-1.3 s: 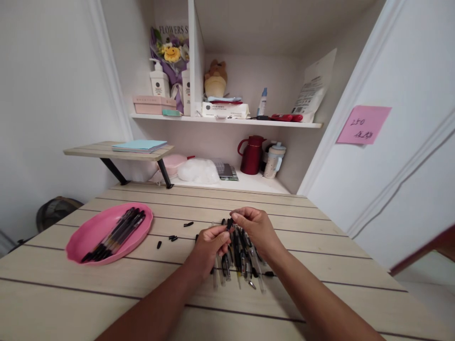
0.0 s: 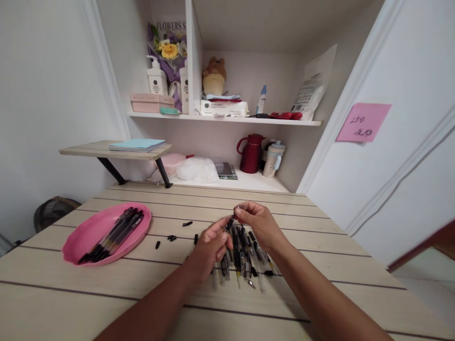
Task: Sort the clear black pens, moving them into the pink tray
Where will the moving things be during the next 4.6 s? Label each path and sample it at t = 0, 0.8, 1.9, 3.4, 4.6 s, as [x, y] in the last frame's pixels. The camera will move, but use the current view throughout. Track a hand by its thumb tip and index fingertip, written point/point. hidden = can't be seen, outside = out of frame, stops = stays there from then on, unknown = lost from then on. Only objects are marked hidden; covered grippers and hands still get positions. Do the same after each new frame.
left hand: [228, 233]/[231, 218] [227, 231]/[230, 223] [231, 234]/[233, 219] [228, 232]/[231, 218] [227, 233]/[229, 231]
right hand: [236, 211]/[236, 212] [234, 216]/[231, 215] [241, 207]/[241, 210] [239, 211]/[236, 210] [233, 220]/[235, 221]

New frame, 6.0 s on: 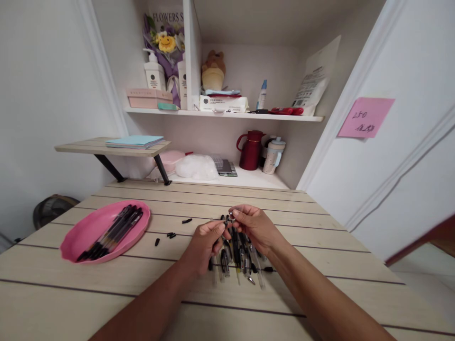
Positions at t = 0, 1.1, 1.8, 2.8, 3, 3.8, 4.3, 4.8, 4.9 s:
clear pen with black grip: [223, 228] [222, 229] [221, 231] [221, 233] [221, 234] [219, 231] [198, 214] [195, 212] [190, 209]
left hand: [224, 225]/[229, 231] [224, 226]/[228, 239] [225, 229]/[228, 240] [225, 229]/[228, 239] [225, 229]/[228, 240] [222, 225]/[225, 235] [195, 209]/[193, 202] [191, 206]/[188, 201] [186, 204]/[183, 199]
right hand: [233, 212]/[230, 213] [229, 221]/[225, 219] [228, 224]/[228, 221] [228, 223]/[226, 221] [228, 223]/[229, 222] [227, 219]/[223, 217] [255, 279]/[257, 279] [251, 273]/[254, 275] [244, 262]/[246, 267]

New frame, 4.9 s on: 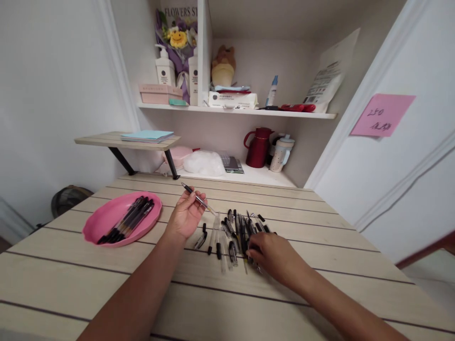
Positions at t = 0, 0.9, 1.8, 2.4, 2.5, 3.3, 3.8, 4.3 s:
clear pen with black grip: [200, 201] [207, 205] [210, 205] [215, 205] [216, 206] [214, 211] [216, 211] [203, 200]
small black pen end plug: hidden [223, 223] [231, 214] [237, 215] [237, 215] [234, 216] [235, 218] [216, 215]
left hand: [196, 195]/[193, 191] [202, 200]/[200, 194] [209, 202]/[204, 199] [215, 206]/[209, 200] [216, 205]/[210, 197] [222, 211]/[218, 204] [222, 212]/[217, 205] [210, 201]/[204, 191]
right hand: [251, 253]/[253, 257] [223, 229]/[224, 231] [234, 219]/[232, 217] [240, 209]/[239, 223] [238, 209]/[237, 224] [232, 219]/[233, 226] [233, 221]/[234, 223] [231, 226]/[230, 223]

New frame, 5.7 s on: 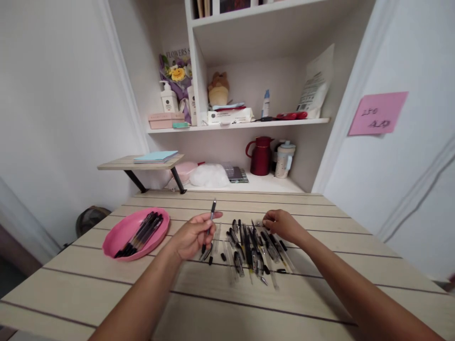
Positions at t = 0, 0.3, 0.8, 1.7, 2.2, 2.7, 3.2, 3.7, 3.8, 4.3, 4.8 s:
clear pen with black grip: [210, 224] [231, 224] [217, 222] [225, 231] [236, 243] [236, 237] [235, 235] [231, 235] [220, 219] [137, 235] hidden
small black pen end plug: [203, 249] [209, 247] [217, 245] [216, 254] [223, 260] [222, 258] [223, 255] [218, 253] hidden hidden hidden
clear pen cap with black clip: hidden hidden hidden [265, 235] [260, 210] [249, 217] [244, 221] [240, 222] [228, 207] hidden hidden
left hand: [213, 222]/[220, 214] [232, 226]/[239, 218] [219, 223]/[220, 214] [228, 229]/[231, 224] [240, 241]/[243, 236] [238, 236]/[242, 233] [237, 234]/[241, 230] [237, 234]/[237, 227] [222, 225]/[220, 216] [143, 220]/[141, 218] [208, 231]/[210, 232]
right hand: [266, 222]/[266, 226] [273, 223]/[273, 227] [267, 221]/[269, 225] [268, 250]/[271, 245] [261, 204]/[259, 205] [252, 209]/[250, 211] [246, 214]/[243, 215] [245, 213]/[241, 211] [251, 208]/[248, 205] [251, 210]/[247, 217] [251, 213]/[250, 218]

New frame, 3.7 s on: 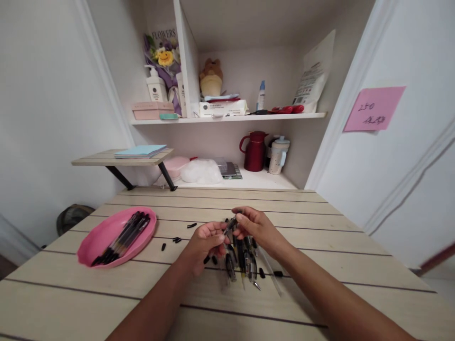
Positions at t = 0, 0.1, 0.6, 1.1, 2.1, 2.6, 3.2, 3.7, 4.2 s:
clear pen with black grip: [222, 238] [211, 220] [119, 238] hidden hidden hidden hidden hidden hidden
clear pen cap with black clip: [232, 224] [219, 207] hidden hidden hidden hidden hidden hidden hidden
clear pen barrel with black end: [206, 248] [206, 248] [206, 248] [206, 248] [206, 248] [208, 244] [186, 230] [188, 225] [189, 225]
left hand: [228, 237]/[229, 228] [212, 227]/[210, 217] [125, 222]/[124, 219] [197, 233]/[200, 234] [204, 239]/[202, 245] [206, 243]/[204, 246] [189, 222]/[187, 222] stops
right hand: [237, 215]/[233, 212] [243, 209]/[240, 205] [244, 211]/[239, 218] [244, 214]/[242, 219] [252, 211]/[252, 215] [274, 234]/[279, 238] [251, 228]/[251, 231] [226, 230]/[226, 233] [232, 228]/[232, 231]

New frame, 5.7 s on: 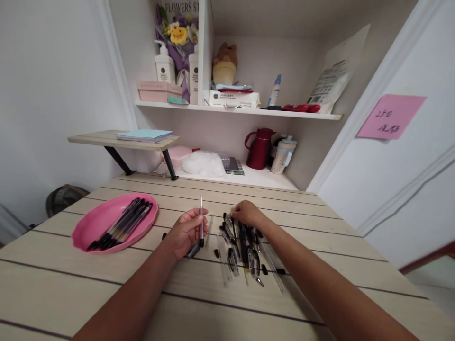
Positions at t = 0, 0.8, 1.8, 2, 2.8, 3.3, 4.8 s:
clear pen barrel with black end: [202, 223] [202, 223] [207, 227] [207, 227] [216, 247] [216, 246] [203, 232]
black ink refill: hidden hidden [259, 224] [259, 224] [252, 202] [249, 206] [206, 220]
left hand: [205, 218]/[206, 212] [205, 220]/[207, 213] [209, 224]/[212, 219] [210, 224]/[213, 220] [221, 242]/[227, 230] [222, 244]/[226, 233] [210, 227]/[207, 222]
right hand: [233, 215]/[237, 218] [246, 219]/[247, 215] [250, 210]/[252, 212] [251, 209]/[254, 212] [270, 188]/[269, 193] [265, 191]/[264, 195] [230, 213]/[234, 213]

